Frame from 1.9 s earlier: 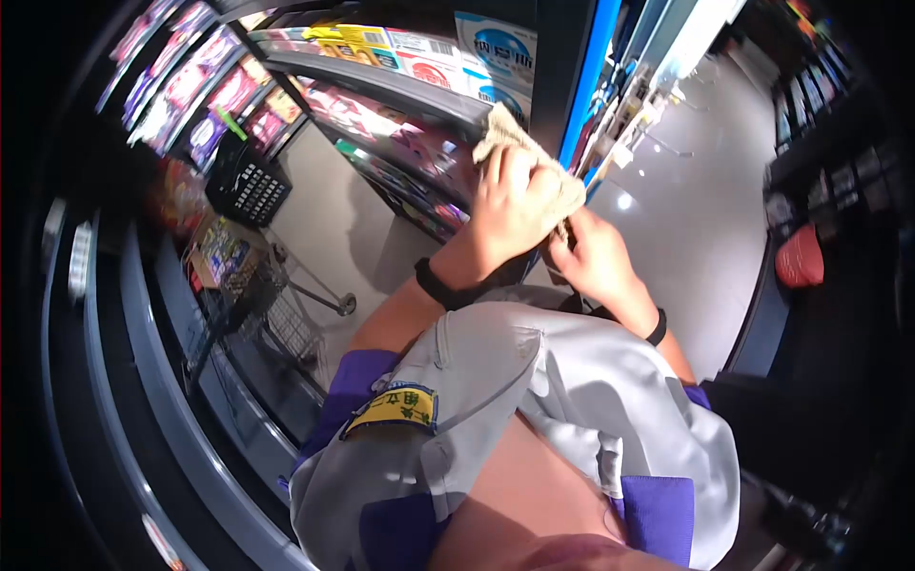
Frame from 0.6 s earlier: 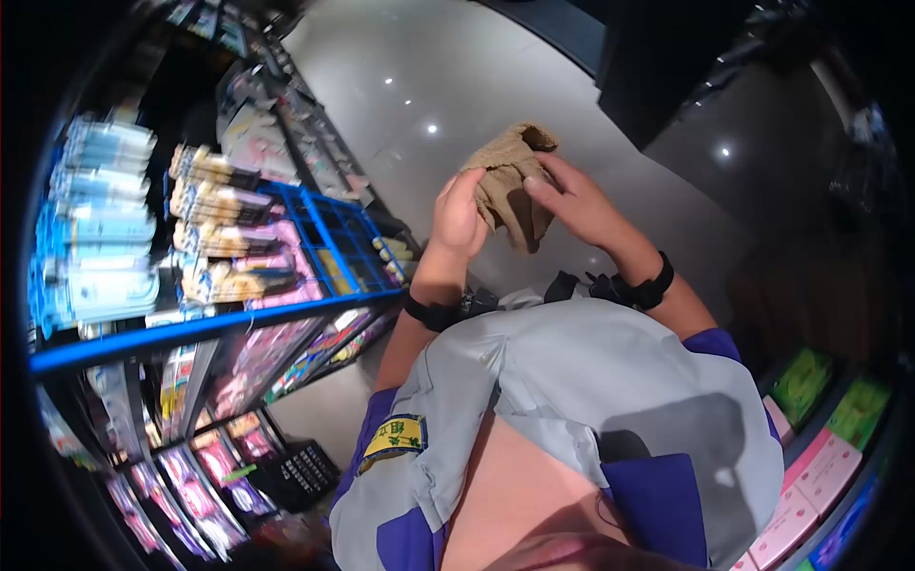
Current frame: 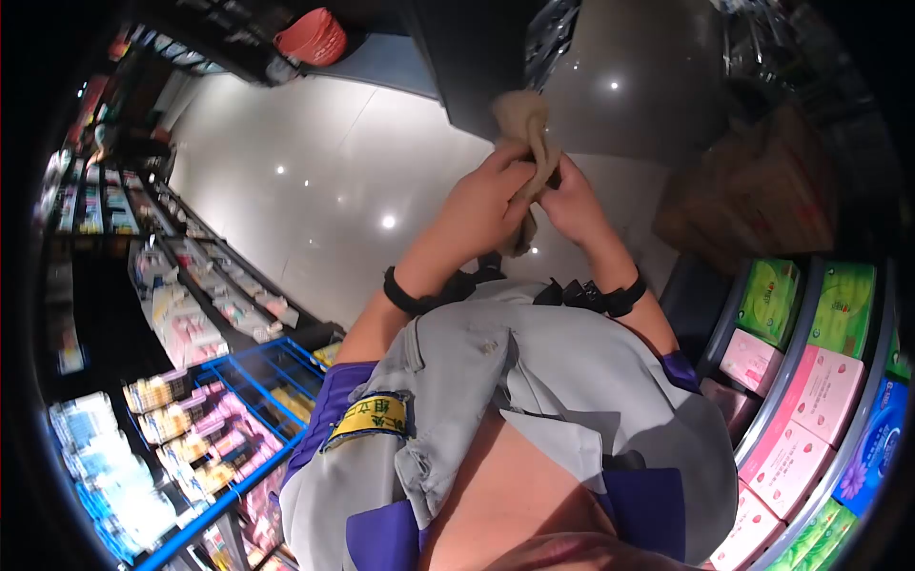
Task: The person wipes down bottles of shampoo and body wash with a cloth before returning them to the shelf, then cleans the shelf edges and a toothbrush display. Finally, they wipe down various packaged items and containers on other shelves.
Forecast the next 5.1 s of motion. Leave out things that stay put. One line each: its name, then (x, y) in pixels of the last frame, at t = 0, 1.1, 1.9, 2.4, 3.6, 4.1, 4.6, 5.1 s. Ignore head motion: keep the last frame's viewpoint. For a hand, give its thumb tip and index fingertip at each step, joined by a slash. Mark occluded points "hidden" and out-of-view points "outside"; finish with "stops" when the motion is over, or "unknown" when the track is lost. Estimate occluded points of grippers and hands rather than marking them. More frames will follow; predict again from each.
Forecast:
tan cleaning cloth: (526, 143) outside outside outside outside outside outside outside
left hand: (527, 187)/(535, 168) outside outside outside outside outside outside outside
right hand: (525, 173)/(524, 146) outside outside outside outside outside outside outside

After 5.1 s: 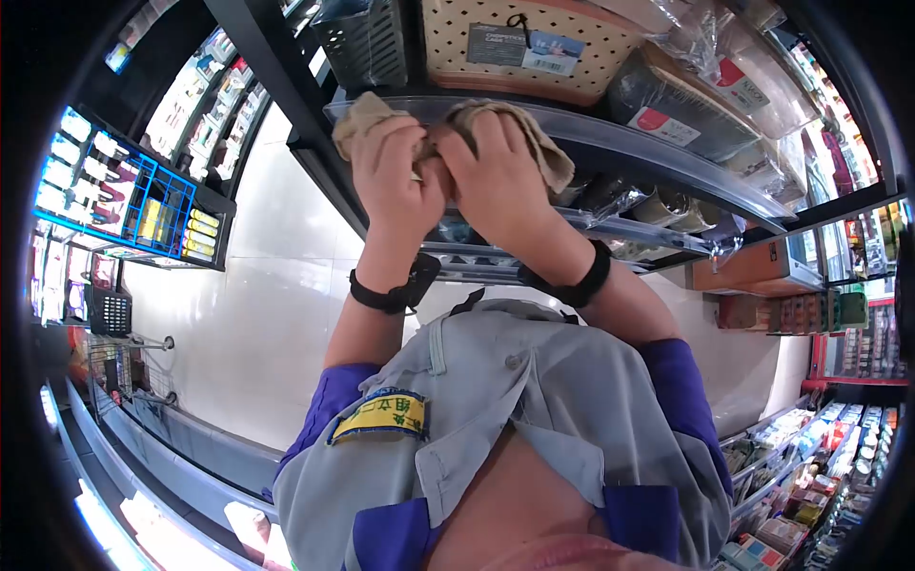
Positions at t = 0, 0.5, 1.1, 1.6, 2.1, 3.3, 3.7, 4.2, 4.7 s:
tan cleaning cloth: (455, 128) (552, 136) (762, 214) (792, 237) (788, 233) (740, 198) (632, 172) (458, 153) (453, 149)
left hand: (427, 152)/(427, 129) (518, 153)/(525, 139) (756, 232)/(757, 213) (780, 251)/(793, 247) (784, 262)/(796, 259) (723, 229)/(744, 213) (608, 200)/(622, 172) (425, 190)/(416, 142) (433, 177)/(420, 127)
right hand: (451, 166)/(444, 132) (532, 183)/(530, 141) (744, 230)/(753, 213) (779, 244)/(793, 233) (779, 246)/(788, 241) (729, 221)/(745, 198) (633, 188)/(636, 159) (489, 161)/(469, 133) (480, 156)/(457, 129)

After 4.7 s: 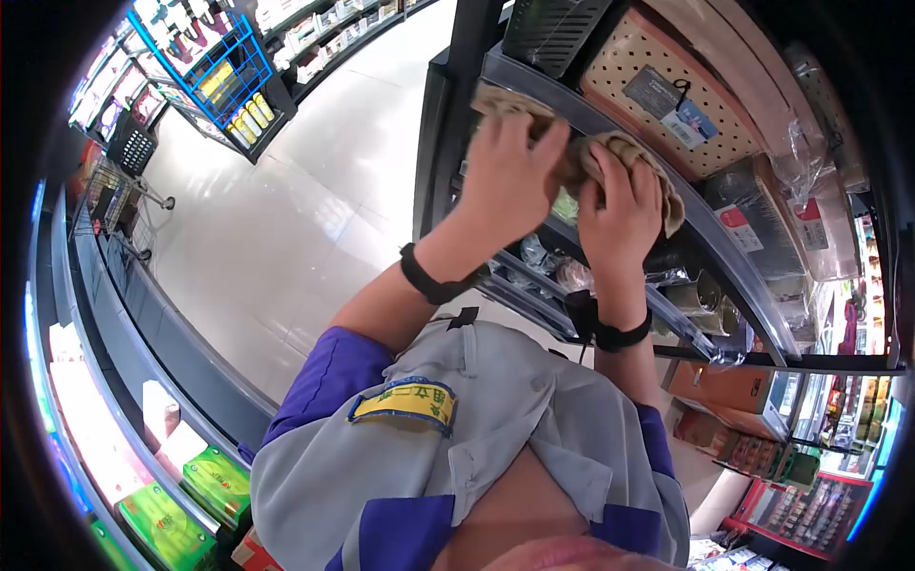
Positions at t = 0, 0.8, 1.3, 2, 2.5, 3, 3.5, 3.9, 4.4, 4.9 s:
tan cleaning cloth: (579, 154) (600, 271) (599, 267) (563, 239) (570, 300) (648, 303) (603, 303) (615, 303) (656, 339) (638, 344)
light green plastic-wrapped case: (565, 206) (565, 206) (565, 206) (530, 161) (539, 196) (569, 223) (579, 238) (585, 245) (626, 268) (607, 263)
left hand: (545, 169)/(564, 120) (583, 272)/(593, 247) (570, 270)/(582, 235) (529, 172)/(534, 178) (524, 183)/(544, 187) (585, 260)/(587, 229) (593, 295)/(606, 251) (592, 303)/(615, 258) (630, 284)/(639, 254) (619, 275)/(621, 240)
right hand: (596, 173)/(594, 141) (583, 279)/(608, 242) (599, 254)/(609, 235) (579, 204)/(579, 201) (579, 272)/(577, 261) (641, 296)/(662, 277) (618, 290)/(636, 271) (631, 293)/(653, 279) (688, 318)/(703, 311) (679, 329)/(680, 302)

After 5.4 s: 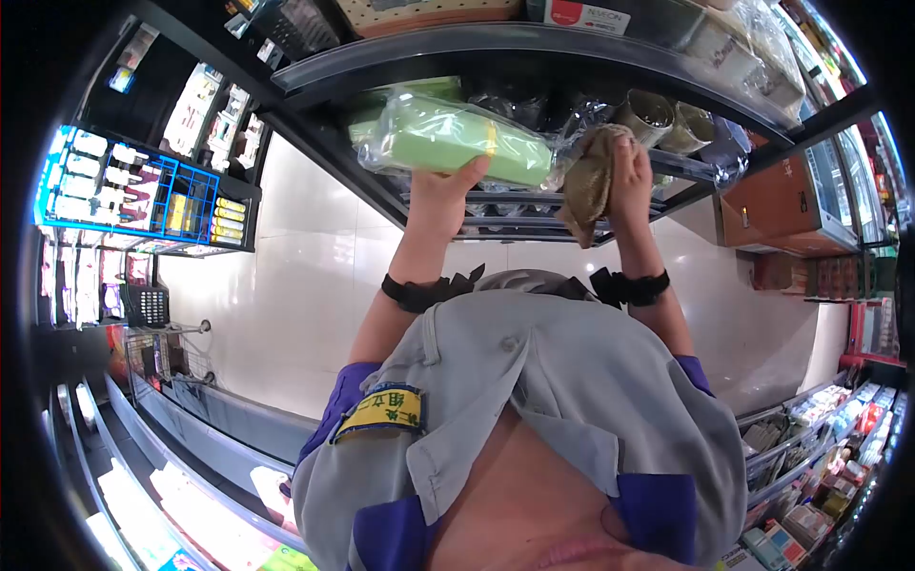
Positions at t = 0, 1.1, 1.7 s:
tan cleaning cloth: (589, 183) (529, 176) (515, 193)
light green plastic-wrapped case: (469, 144) (493, 151) (482, 148)
left hand: (480, 153)/(471, 125) (496, 169)/(463, 125) (472, 167)/(444, 125)
right hand: (618, 133)/(604, 130) (526, 171)/(531, 126) (516, 201)/(508, 165)

